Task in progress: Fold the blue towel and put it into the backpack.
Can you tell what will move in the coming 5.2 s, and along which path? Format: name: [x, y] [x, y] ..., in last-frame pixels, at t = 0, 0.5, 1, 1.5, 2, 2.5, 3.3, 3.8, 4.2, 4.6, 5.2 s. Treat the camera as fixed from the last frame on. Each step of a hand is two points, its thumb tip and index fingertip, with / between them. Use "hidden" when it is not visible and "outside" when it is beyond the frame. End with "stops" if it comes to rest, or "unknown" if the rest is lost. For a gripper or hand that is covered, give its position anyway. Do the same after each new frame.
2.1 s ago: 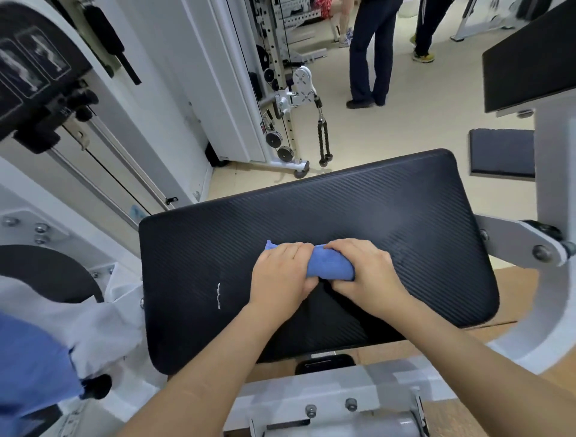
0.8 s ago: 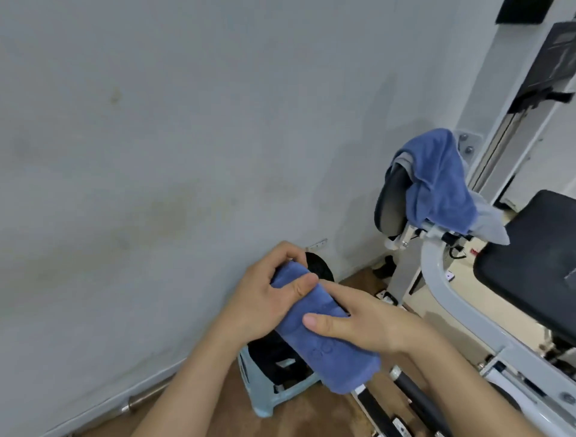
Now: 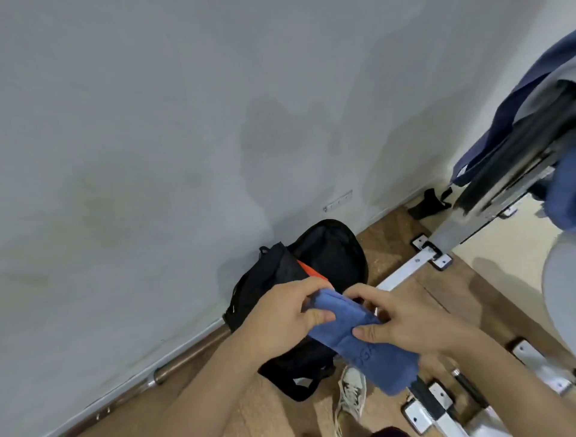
blue towel: [362, 341] [360, 284] [326, 309] [328, 323] [324, 316] [332, 312] stops
blue towel: [540, 113] [540, 113] [540, 113] [540, 113] [540, 113] [540, 113] [540, 113] [540, 113] outside outside [533, 97]
black backpack: [292, 302] [291, 320] [294, 316] [293, 314] [295, 311] [300, 299] [378, 248] stops
left hand: [332, 314]/[338, 292] [302, 292]/[324, 288] [289, 295]/[297, 304] [293, 301]/[307, 301] [292, 303]/[303, 304] [303, 286]/[311, 285] [404, 214]/[516, 234] outside outside outside outside
right hand: [351, 329]/[339, 308] [358, 278]/[360, 264] [337, 299]/[319, 294] [312, 317]/[308, 310] [317, 306]/[317, 301] [364, 276]/[358, 272] outside outside outside outside outside

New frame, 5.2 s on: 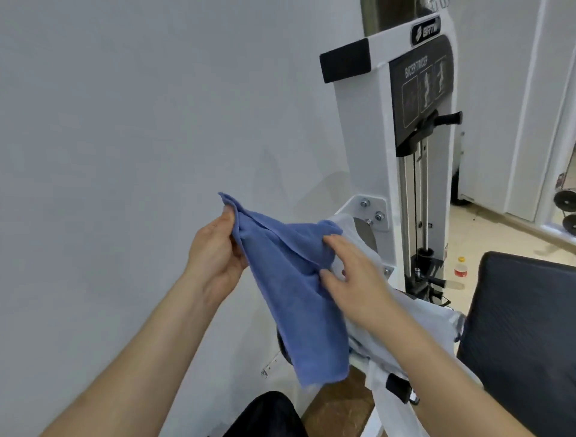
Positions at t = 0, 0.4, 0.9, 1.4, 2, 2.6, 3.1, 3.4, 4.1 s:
blue towel: [295, 288] [173, 267] outside hidden hidden hidden hidden hidden outside
left hand: [237, 200]/[257, 215] [60, 166]/[73, 154] [84, 316]/[133, 338] unknown
right hand: [325, 269]/[318, 248] [297, 257]/[294, 242] [94, 339]/[82, 319] unknown

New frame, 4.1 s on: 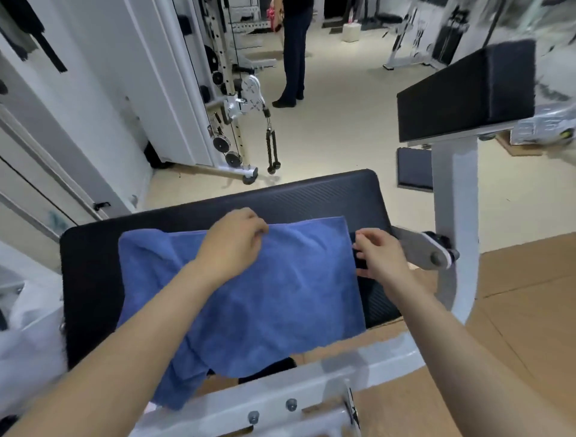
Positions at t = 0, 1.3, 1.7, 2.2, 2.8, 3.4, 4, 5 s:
blue towel: [256, 297] [318, 262] [323, 257] [294, 253] [282, 269] [279, 269] [266, 266] [236, 283]
left hand: [254, 231]/[263, 230] [355, 161]/[349, 166] [373, 162]/[363, 168] [292, 308]/[290, 298] [188, 357]/[197, 357] [121, 342]/[105, 348] [165, 364]/[182, 337] [102, 356]/[121, 319]
right hand: [355, 236]/[352, 237] [404, 285]/[405, 285] [408, 292]/[415, 293] [365, 302]/[367, 279] [350, 302]/[357, 276] [188, 302]/[174, 277] [176, 297]/[147, 301] [186, 272]/[178, 266]

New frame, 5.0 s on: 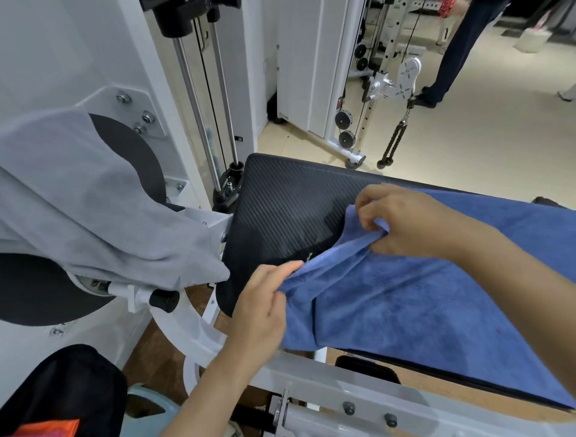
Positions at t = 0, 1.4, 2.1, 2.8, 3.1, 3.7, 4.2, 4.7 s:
blue towel: [450, 288] [359, 265] [356, 256] [374, 262] [388, 263] [466, 289] [528, 306] [516, 306]
left hand: [275, 286]/[303, 262] [223, 298]/[219, 293] [219, 306]/[216, 300] [257, 167]/[261, 155] [256, 154]/[255, 156] [330, 169]/[343, 145] outside outside
right hand: [372, 245]/[377, 237] [265, 154]/[271, 158] [265, 165]/[267, 150] [216, 339]/[218, 329] [228, 314]/[223, 305] [416, 356]/[409, 340] outside outside

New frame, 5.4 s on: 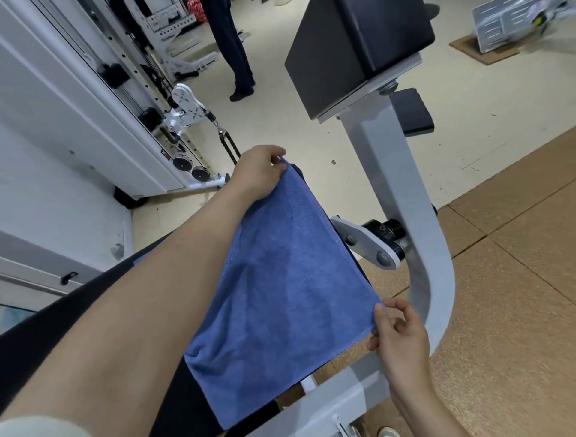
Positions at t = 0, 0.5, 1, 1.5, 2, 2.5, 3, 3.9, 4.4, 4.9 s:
blue towel: [279, 293] [277, 293] [215, 349] outside [199, 371] [187, 338] [169, 340] [175, 342] [184, 363] [156, 391]
left hand: [280, 161]/[284, 153] [262, 167]/[269, 155] outside unknown
right hand: [378, 301]/[378, 302] [374, 314]/[377, 314] [347, 279]/[362, 289] outside [232, 257]/[218, 263] [197, 214]/[198, 204] [278, 336]/[279, 323] [300, 370]/[300, 369] [313, 403]/[288, 399] [283, 391]/[270, 393]

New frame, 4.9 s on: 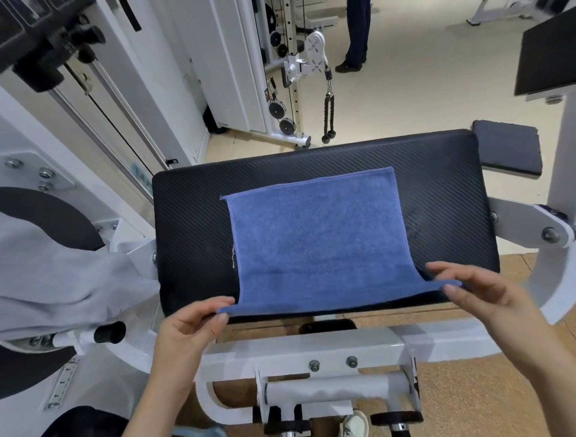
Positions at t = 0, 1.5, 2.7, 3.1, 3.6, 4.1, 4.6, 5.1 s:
blue towel: [324, 248] [314, 220] [312, 223] [271, 261] [296, 245] [307, 248] stops
left hand: [226, 315]/[232, 303] [309, 220]/[300, 190] [245, 240]/[249, 215] [207, 284]/[195, 249] [328, 277]/[311, 203] [312, 232]/[325, 218] [338, 245]/[333, 217] [338, 259]/[339, 219]
right hand: [441, 289]/[433, 284] [339, 197]/[342, 172] [300, 225]/[302, 196] [258, 274]/[258, 243] [303, 247]/[303, 245] [345, 241]/[343, 221] [352, 248]/[358, 225] [351, 258]/[352, 242]

